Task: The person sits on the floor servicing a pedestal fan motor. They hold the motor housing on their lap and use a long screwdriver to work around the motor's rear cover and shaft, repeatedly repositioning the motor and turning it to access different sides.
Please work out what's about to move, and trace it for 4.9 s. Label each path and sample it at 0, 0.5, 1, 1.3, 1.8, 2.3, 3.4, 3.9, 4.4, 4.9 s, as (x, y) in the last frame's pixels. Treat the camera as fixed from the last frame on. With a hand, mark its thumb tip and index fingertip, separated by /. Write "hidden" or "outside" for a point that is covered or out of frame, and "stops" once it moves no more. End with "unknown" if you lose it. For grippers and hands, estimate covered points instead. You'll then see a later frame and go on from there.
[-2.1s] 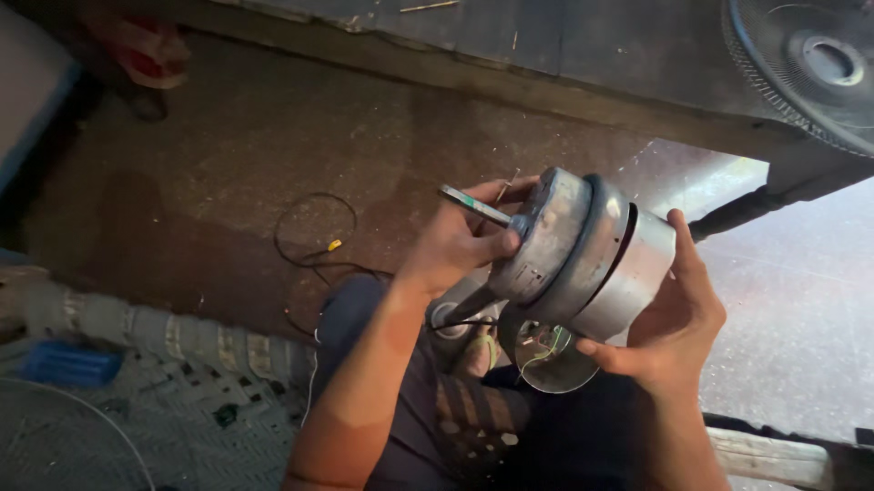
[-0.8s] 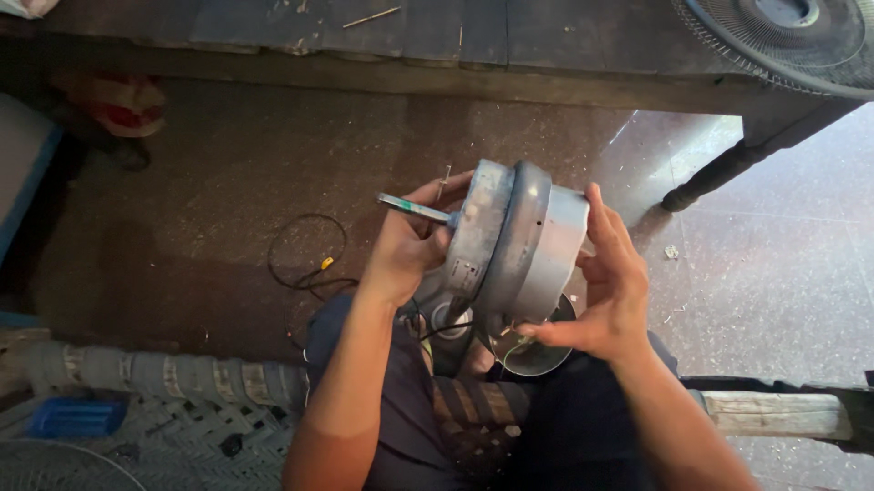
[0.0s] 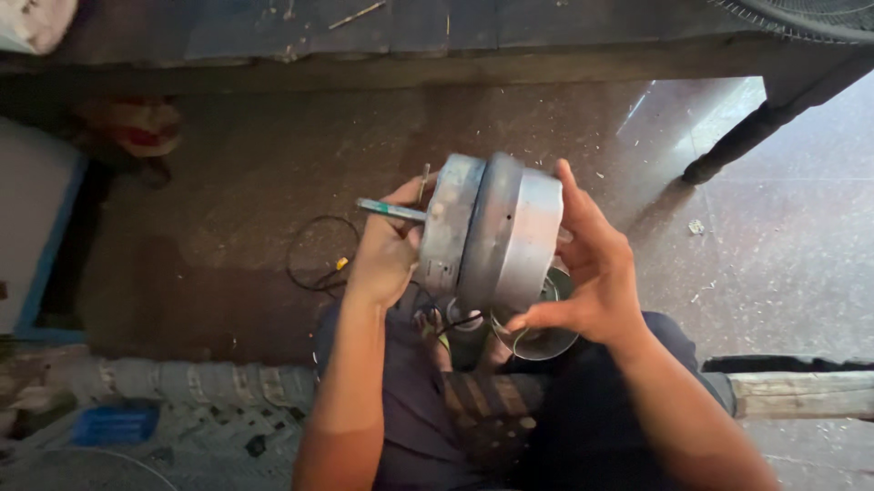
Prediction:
pedestal fan with bare metal motor: (489, 235) (508, 234) (487, 243) (477, 247) (462, 245) (490, 251) (518, 252) (494, 254) (494, 255) (484, 258)
long thin metal bolt: (423, 181) (449, 175) (418, 184) (399, 190) (388, 194) (410, 196) (335, 248) (355, 259) (359, 250) (367, 272)
left hand: (441, 224)/(452, 179) (455, 222)/(468, 180) (428, 253)/(456, 192) (402, 264)/(435, 182) (375, 265)/(439, 178) (409, 275)/(458, 177) (324, 234)/(325, 232) (337, 251)/(336, 249) (376, 266)/(362, 212) (349, 326)/(346, 194)
right hand: (512, 326)/(561, 162) (537, 340)/(584, 155) (512, 352)/(565, 167) (476, 345)/(544, 175) (464, 352)/(576, 163) (503, 367)/(617, 177) (490, 360)/(584, 169) (477, 355)/(554, 164) (477, 356)/(552, 170) (470, 354)/(537, 173)

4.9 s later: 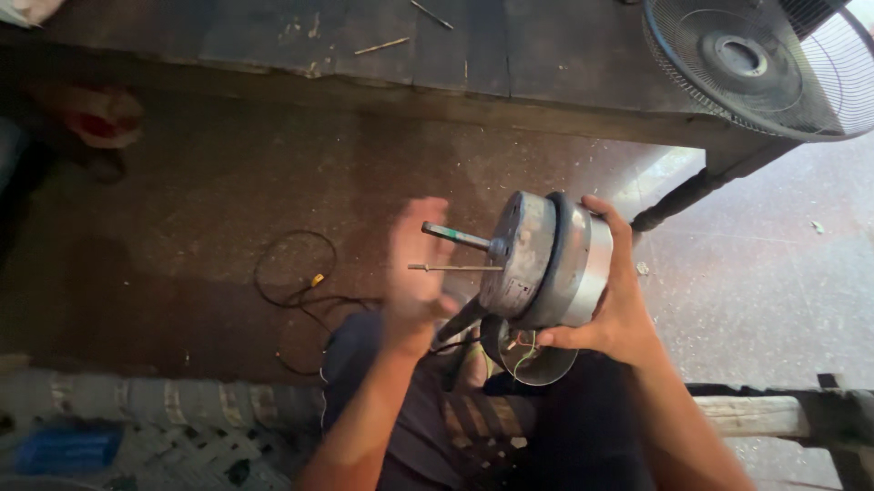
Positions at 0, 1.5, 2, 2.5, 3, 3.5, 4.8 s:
long thin metal bolt: (455, 267) (440, 252) (440, 249) (430, 247) (443, 250) (441, 248) (447, 241)
left hand: (455, 309)/(424, 201) (403, 288)/(366, 204) (402, 241)/(402, 237) (397, 233)/(396, 233) (431, 247)/(416, 231) (431, 237)/(418, 227) (435, 221)/(425, 218)
right hand: (537, 338)/(593, 198) (524, 328)/(573, 189) (522, 331)/(578, 196) (524, 336)/(567, 197) (524, 341)/(576, 203) (518, 348)/(573, 200) (519, 347)/(575, 202)

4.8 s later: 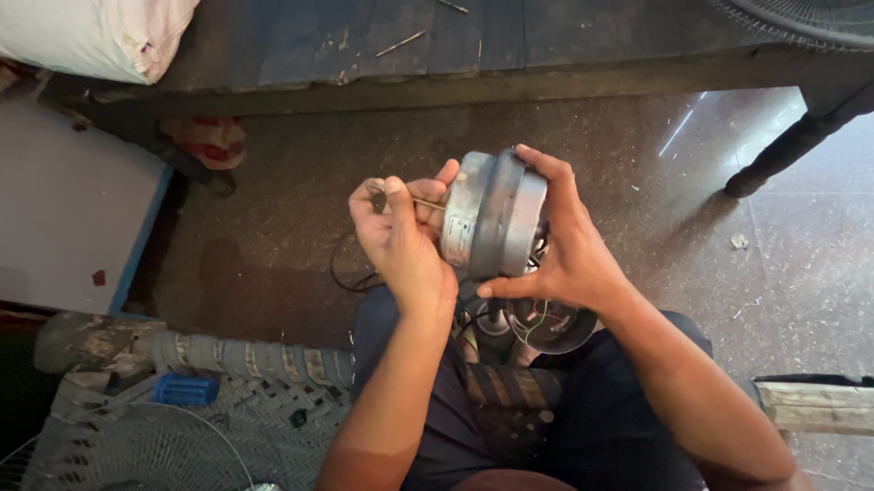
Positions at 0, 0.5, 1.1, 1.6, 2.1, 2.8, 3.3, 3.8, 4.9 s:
pedestal fan with bare metal motor: (494, 214) (493, 218) (494, 215) (493, 214) (496, 213) (500, 209) (499, 209) (492, 213) (519, 204)
long thin metal bolt: (408, 198) (405, 196) (403, 194) (404, 191) (320, 206) hidden hidden hidden (415, 193)
left hand: (391, 179)/(388, 179) (379, 186)/(397, 182) (399, 185)/(403, 181) (398, 179)/(403, 181) (315, 203)/(319, 198) (457, 221)/(482, 162) (455, 210)/(481, 174) (430, 204)/(462, 179) (385, 177)/(379, 174)
right hand: (480, 294)/(525, 147) (480, 289)/(523, 149) (479, 292)/(524, 149) (479, 294)/(527, 148) (486, 285)/(526, 148) (485, 290)/(526, 143) (483, 289)/(525, 145) (482, 289)/(526, 147) (502, 280)/(556, 142)

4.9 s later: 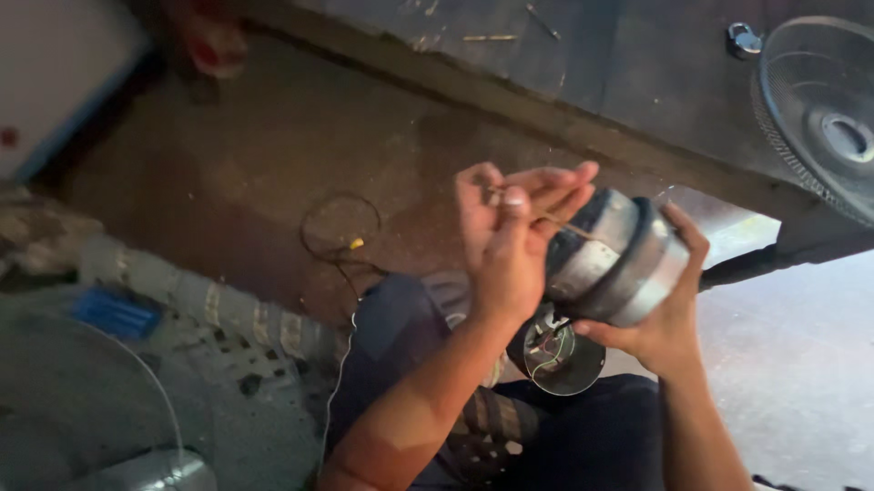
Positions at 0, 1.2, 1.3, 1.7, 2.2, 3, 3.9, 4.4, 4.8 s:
long thin metal bolt: (539, 214) (561, 209) (549, 220) (529, 211) (523, 211) (527, 210) (556, 209) (562, 208) (548, 218)
left hand: (516, 186)/(505, 179) (561, 200)/(556, 191) (552, 211)/(543, 208) (536, 206)/(531, 207) (533, 207)/(524, 212) (537, 207)/(532, 215) (550, 205)/(538, 211) (541, 211)/(536, 196) (520, 216)/(538, 213)
right hand: (574, 326)/(676, 215) (573, 335)/(677, 218) (571, 335)/(673, 219) (567, 330)/(658, 211) (562, 330)/(658, 213) (563, 331)/(658, 214) (568, 324)/(662, 208) stops

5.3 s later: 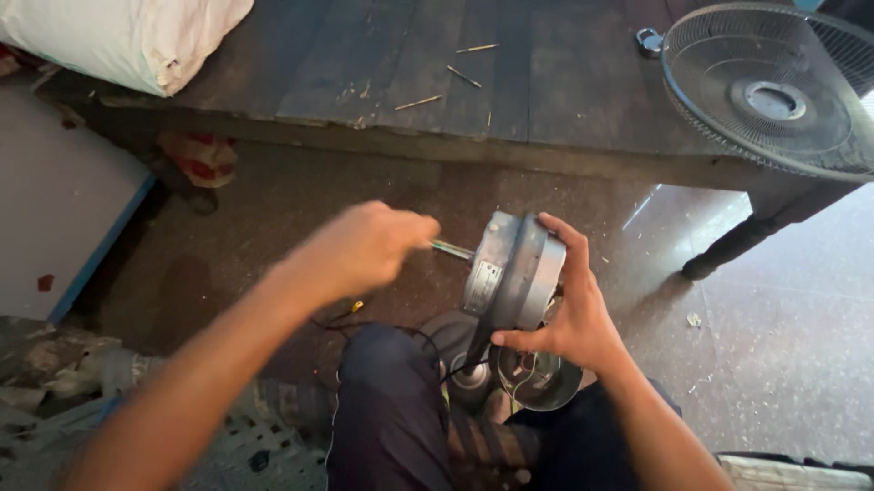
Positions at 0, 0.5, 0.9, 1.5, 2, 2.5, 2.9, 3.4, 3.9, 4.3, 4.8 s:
pedestal fan with bare metal motor: (515, 271) (521, 272) (519, 275) (516, 273) (519, 272) (526, 272) (558, 288) (545, 280) (521, 277) (517, 274) (513, 274)
long thin metal bolt: (445, 245) (460, 181) (495, 195) (472, 182) (481, 166) (418, 240) (438, 244) (475, 257) (464, 260) (464, 257) hidden
left hand: (403, 245)/(418, 240) (480, 228)/(493, 206) (495, 226)/(502, 215) (484, 210)/(500, 216) (488, 196)/(499, 206) (391, 250)/(389, 250) (418, 259)/(415, 250) (450, 267)/(446, 263) (457, 273)/(442, 268) (446, 266)/(442, 261) (433, 264)/(452, 254)
right hand: (496, 336)/(546, 215) (495, 343)/(553, 212) (493, 346)/(547, 219) (486, 343)/(547, 219) (489, 337)/(549, 215) (504, 339)/(572, 216) (534, 368)/(613, 245) (517, 359)/(589, 235) (499, 349)/(560, 227) (495, 343)/(554, 222) (491, 342)/(546, 220)

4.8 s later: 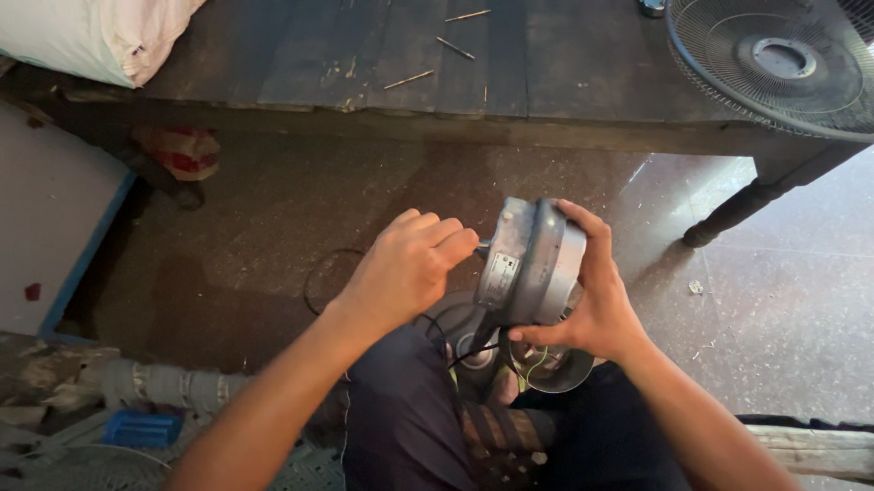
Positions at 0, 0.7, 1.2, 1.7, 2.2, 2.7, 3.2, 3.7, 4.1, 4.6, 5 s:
pedestal fan with bare metal motor: (533, 263) (538, 257) (543, 254) (541, 254) (539, 257) (537, 256) (537, 257) (531, 259) (524, 265) (514, 264) (521, 266)
long thin metal bolt: hidden hidden hidden (471, 209) (435, 241) (450, 262) (467, 284) (463, 283) hidden hidden hidden
left hand: (446, 258)/(467, 246) (447, 254)/(467, 241) (464, 242)/(488, 230) (440, 222)/(436, 220) (496, 284)/(468, 232) (500, 280)/(493, 230) (499, 278)/(486, 228) (493, 274)/(484, 207) (476, 281)/(488, 217) (451, 268)/(484, 233) (362, 325)/(398, 264)
right hand: (513, 336)/(565, 204) (519, 325)/(573, 195) (523, 322)/(581, 196) (524, 323)/(581, 195) (519, 334)/(574, 200) (519, 334)/(566, 200) (521, 330)/(566, 204) (517, 334)/(567, 205) (526, 349)/(581, 198) (515, 336)/(568, 205) (583, 366)/(600, 304)

